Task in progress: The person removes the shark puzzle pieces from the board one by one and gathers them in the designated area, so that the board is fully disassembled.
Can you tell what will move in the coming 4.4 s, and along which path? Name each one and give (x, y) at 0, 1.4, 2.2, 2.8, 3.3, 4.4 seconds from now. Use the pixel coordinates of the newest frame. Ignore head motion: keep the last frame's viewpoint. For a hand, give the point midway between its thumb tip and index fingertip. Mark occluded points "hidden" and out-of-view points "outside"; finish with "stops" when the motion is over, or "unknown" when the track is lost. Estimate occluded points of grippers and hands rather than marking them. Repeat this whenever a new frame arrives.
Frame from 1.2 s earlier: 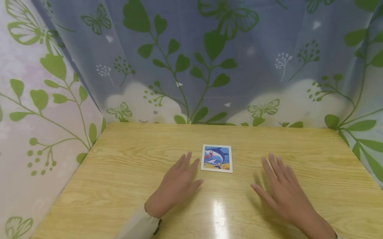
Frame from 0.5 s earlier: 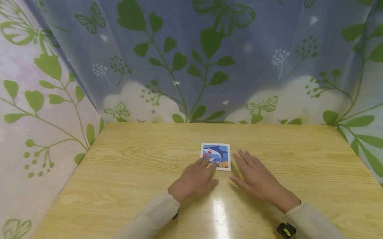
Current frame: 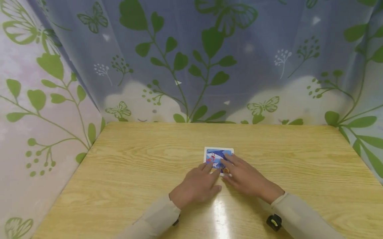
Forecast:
left hand: (219, 175) (206, 154) (208, 154) (211, 157) (208, 158) (210, 154)

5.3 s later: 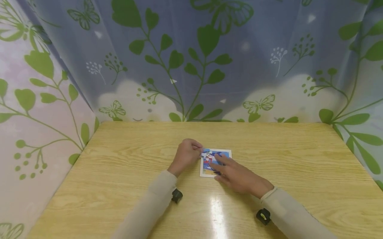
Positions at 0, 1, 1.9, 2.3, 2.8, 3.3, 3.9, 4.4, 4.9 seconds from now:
blue and white shark-nose puzzle piece: (206, 153) (174, 151) stops
left hand: (202, 148) (173, 146) (198, 151) (210, 161) (210, 162) (210, 161) (210, 159) (208, 155) (199, 154)

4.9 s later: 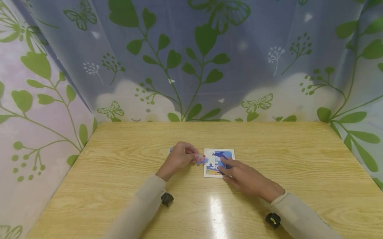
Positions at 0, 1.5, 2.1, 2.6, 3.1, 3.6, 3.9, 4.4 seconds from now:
red and blue puzzle piece: (202, 160) (171, 161) stops
left hand: (198, 154) (169, 156) (175, 155) (200, 162) (208, 167) (208, 167) (208, 165) (205, 161)

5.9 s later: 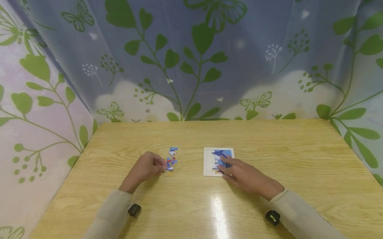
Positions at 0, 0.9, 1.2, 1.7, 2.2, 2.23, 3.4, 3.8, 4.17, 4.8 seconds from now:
dark blue shark-fin puzzle piece: (218, 153) (218, 153) (218, 153) (218, 153) (218, 153) (218, 153) (216, 152) (205, 152) (192, 152) (186, 151)
left hand: (167, 166) (188, 157) (202, 154) (211, 154) (212, 153) (212, 153) (209, 150) (199, 149) (188, 149) (181, 149)

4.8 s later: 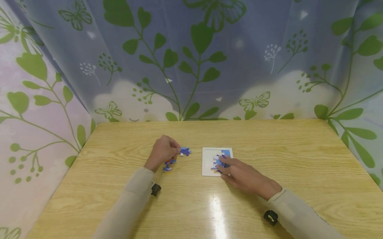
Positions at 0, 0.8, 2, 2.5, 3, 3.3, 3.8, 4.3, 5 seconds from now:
light blue and white puzzle piece: (217, 161) (217, 161) (221, 161) (221, 160) (220, 158) (212, 158) (193, 156) (183, 160) (183, 162)
left hand: (180, 149) (189, 148) (217, 160) (217, 156) (215, 153) (209, 152) (191, 151) (181, 154) (183, 157)

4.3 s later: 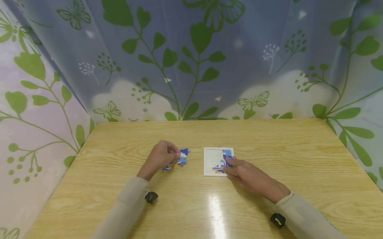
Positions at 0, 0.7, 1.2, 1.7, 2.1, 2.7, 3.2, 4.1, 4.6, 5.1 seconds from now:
blue, white and yellow edge puzzle piece: (218, 169) (218, 169) (218, 169) (218, 169) (220, 169) (220, 170) (220, 169) (220, 168) (210, 165) (189, 163)
left hand: (181, 154) (182, 156) (186, 156) (204, 161) (216, 166) (216, 166) (216, 164) (217, 163) (206, 159) (188, 157)

